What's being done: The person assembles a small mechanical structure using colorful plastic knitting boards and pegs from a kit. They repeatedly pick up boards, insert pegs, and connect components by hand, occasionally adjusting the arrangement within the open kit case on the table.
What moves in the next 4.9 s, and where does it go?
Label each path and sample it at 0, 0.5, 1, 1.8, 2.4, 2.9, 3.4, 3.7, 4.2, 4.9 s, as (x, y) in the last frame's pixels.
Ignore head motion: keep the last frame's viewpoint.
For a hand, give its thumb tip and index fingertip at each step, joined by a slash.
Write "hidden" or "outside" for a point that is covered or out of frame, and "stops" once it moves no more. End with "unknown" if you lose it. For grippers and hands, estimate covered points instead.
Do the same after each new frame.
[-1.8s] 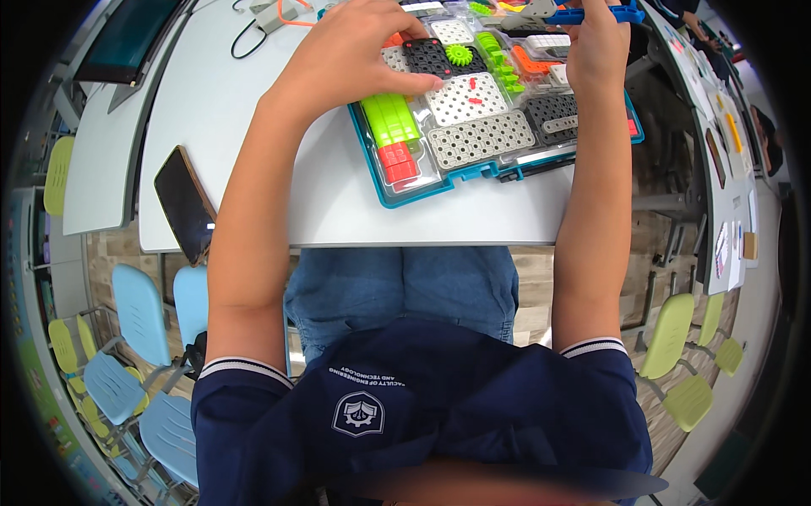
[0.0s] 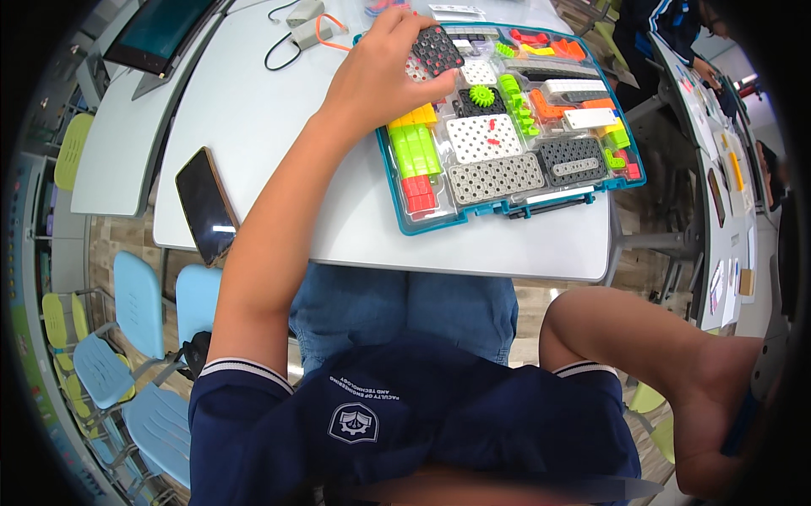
black and white pegboard assembly: (428, 54) (428, 56) (420, 42) (421, 47) (415, 45) (418, 45) (423, 48) (421, 48) (420, 48) (403, 40)
blue-handled pliers: hidden hidden (739, 131) (559, 63) (590, 86) (586, 89) (597, 113) (576, 115) (569, 111) (570, 67)
short gray perforated beam: (575, 166) (575, 166) (575, 166) (575, 166) (575, 166) (575, 166) (572, 165) (569, 160) (560, 149) (567, 152)
white beam: (589, 119) (589, 119) (589, 119) (586, 120) (584, 120) (577, 118) (573, 126) stops
left hand: (448, 73)/(430, 24) (448, 75)/(432, 25) (446, 61)/(416, 19) (419, 24)/(416, 10) (399, 14)/(402, 5) (407, 13)/(406, 9) (421, 18)/(415, 6) (435, 38)/(418, 12) (442, 49)/(425, 16) (396, 6)/outside

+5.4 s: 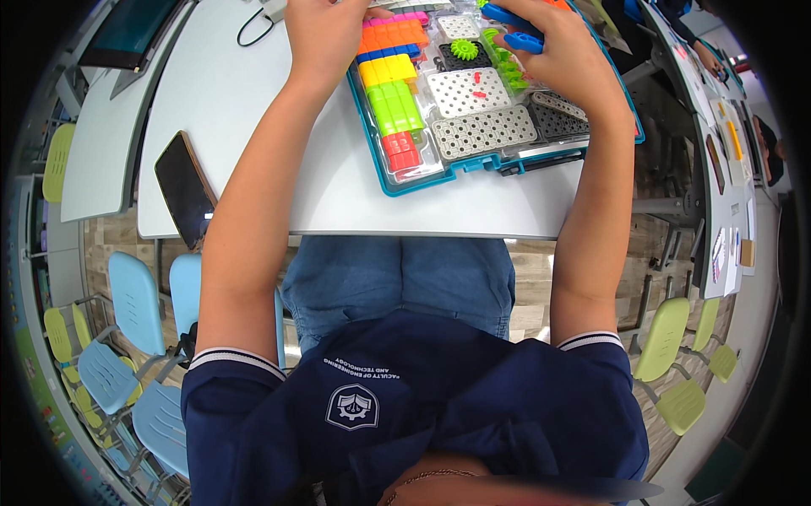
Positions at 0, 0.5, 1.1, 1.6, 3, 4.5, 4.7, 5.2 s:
black and white pegboard assembly: hidden hidden hidden hidden (505, 59) outside outside (392, 0)
blue-handled pliers: (513, 28) (501, 37) (434, 145) (417, 151) (632, 39) (636, 39) (641, 39) (674, 62)
left hand: outside outside outside outside (485, 75)/(473, 40) (420, 15)/outside (408, 6)/outside (402, 5)/outside
right hand: (528, 52)/(498, 10) (516, 57)/(483, 24) (464, 140)/(406, 116) (454, 149)/(393, 122) (615, 37)/(632, 36) (618, 34)/(633, 36) (625, 38)/(639, 37) (659, 34)/(660, 33)

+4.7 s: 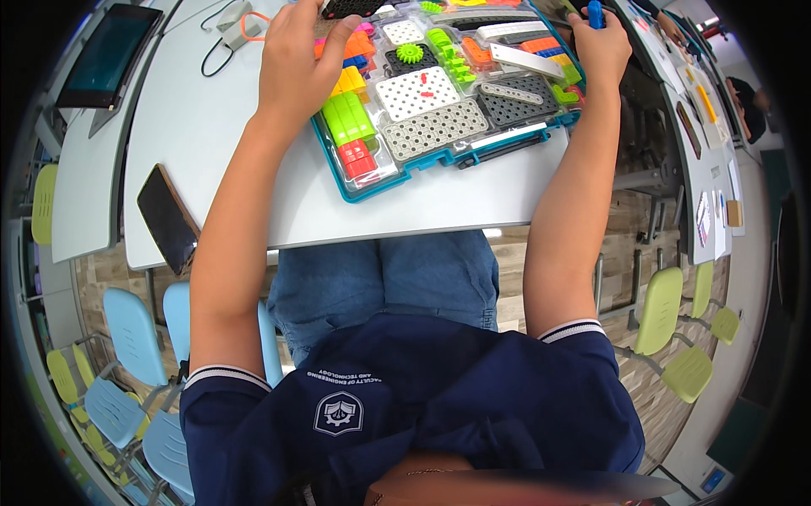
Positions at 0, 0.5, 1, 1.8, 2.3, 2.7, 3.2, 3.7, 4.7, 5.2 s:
blue-handled pliers: (593, 15) (629, 33) (608, 52) (588, 86) (618, 84) (614, 88) (592, 87) (607, 96) (592, 91) (625, 67)
small round lime-green piece: (565, 94) (565, 94) (565, 94) (571, 92) (593, 84) (586, 90) (566, 92) (568, 94) (570, 93) (596, 58)
left hand: (352, 20)/(331, 5) (347, 20)/(329, 11) (352, 21)/(334, 13) (359, 24)/(338, 13) (363, 23)/(340, 10) (362, 25)/(339, 14) (360, 26)/(336, 13) (361, 25)/(339, 12) (362, 25)/(340, 10) (357, 23)/(349, 6)
right hand: (577, 17)/(591, 14) (610, 7)/(611, 6) (576, 62)/(578, 46) (566, 106)/(569, 76) (593, 83)/(594, 68) (586, 87)/(587, 74) (578, 91)/(573, 79) (593, 104)/(590, 85) (568, 106)/(569, 75) (582, 57)/(584, 34)

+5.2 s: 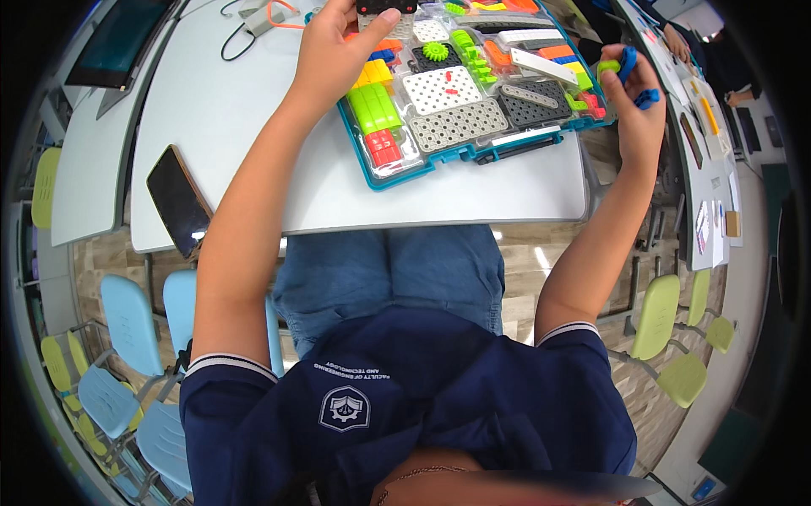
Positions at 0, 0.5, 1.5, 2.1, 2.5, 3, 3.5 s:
blue-handled pliers: (635, 78) outside (458, 10) (468, 15) (568, 28) (600, 95) (593, 100)
small round lime-green piece: (608, 68) (427, 1) (424, 16) (421, 13) (538, 31) (579, 97) (574, 102)
left hand: (384, 18)/(376, 1) (392, 14)/outside (402, 17)/(395, 10) (398, 18)/(387, 5) (393, 15)/(374, 5) (391, 16)/(369, 13) (406, 20)/(381, 18)
right hand: (595, 66)/(599, 45) outside (427, 17)/outside (417, 23)/outside (538, 35)/(548, 12) (592, 103)/(593, 79) (594, 105)/(588, 84)

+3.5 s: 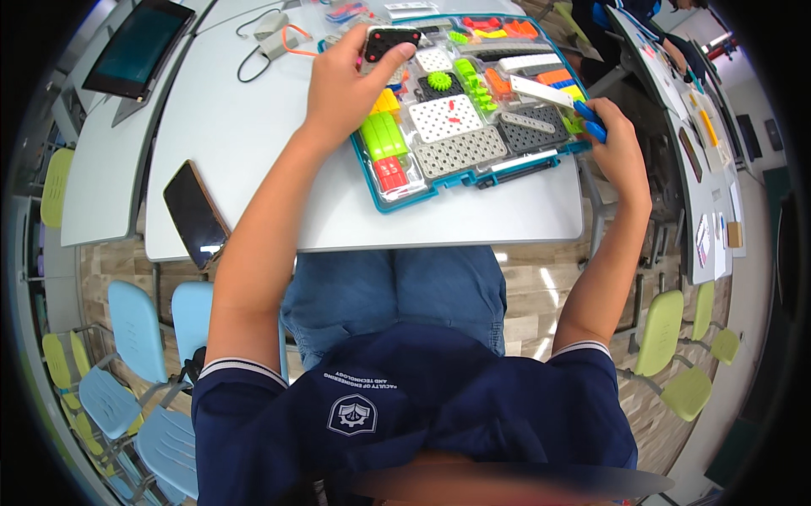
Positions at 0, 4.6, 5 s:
black and white pegboard assembly: (390, 49) (389, 86) (389, 86)
blue-handled pliers: (590, 121) hidden (728, 103)
left hand: (412, 50)/(390, 47) outside (348, 28)/(324, 11)

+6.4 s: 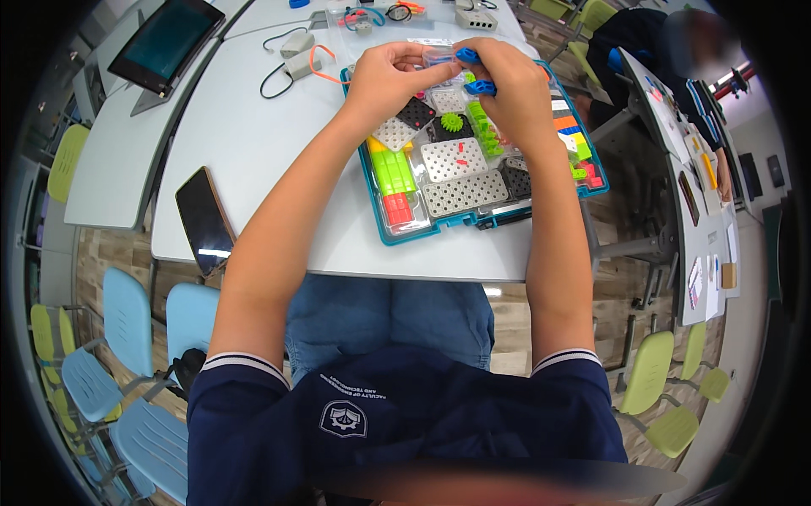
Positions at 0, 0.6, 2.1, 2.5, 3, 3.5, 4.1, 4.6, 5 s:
blue-handled pliers: (474, 71) (466, 72) (473, 65) (499, 55) (533, 49) (487, 73) (516, 56) (519, 52) (513, 56)
clear box of red and blue pegs: (437, 59) (439, 60) (443, 63) (461, 74) (473, 88) (461, 76) (457, 71) (333, 41) (352, 42)
left hand: (456, 74)/(440, 60) (450, 73)/(436, 55) (459, 74)/(434, 52) (461, 98)/(448, 58) (468, 112)/(451, 31) (462, 99)/(439, 22) (459, 92)/(442, 27) (360, 32)/(348, 13) (352, 47)/(343, 29)
right hand: (477, 78)/(466, 52) (472, 80)/(468, 57) (470, 72)/(469, 50) (483, 61)/(486, 37) (505, 40)/(520, 31) (486, 84)/(475, 61) (480, 71)/(485, 51) stops

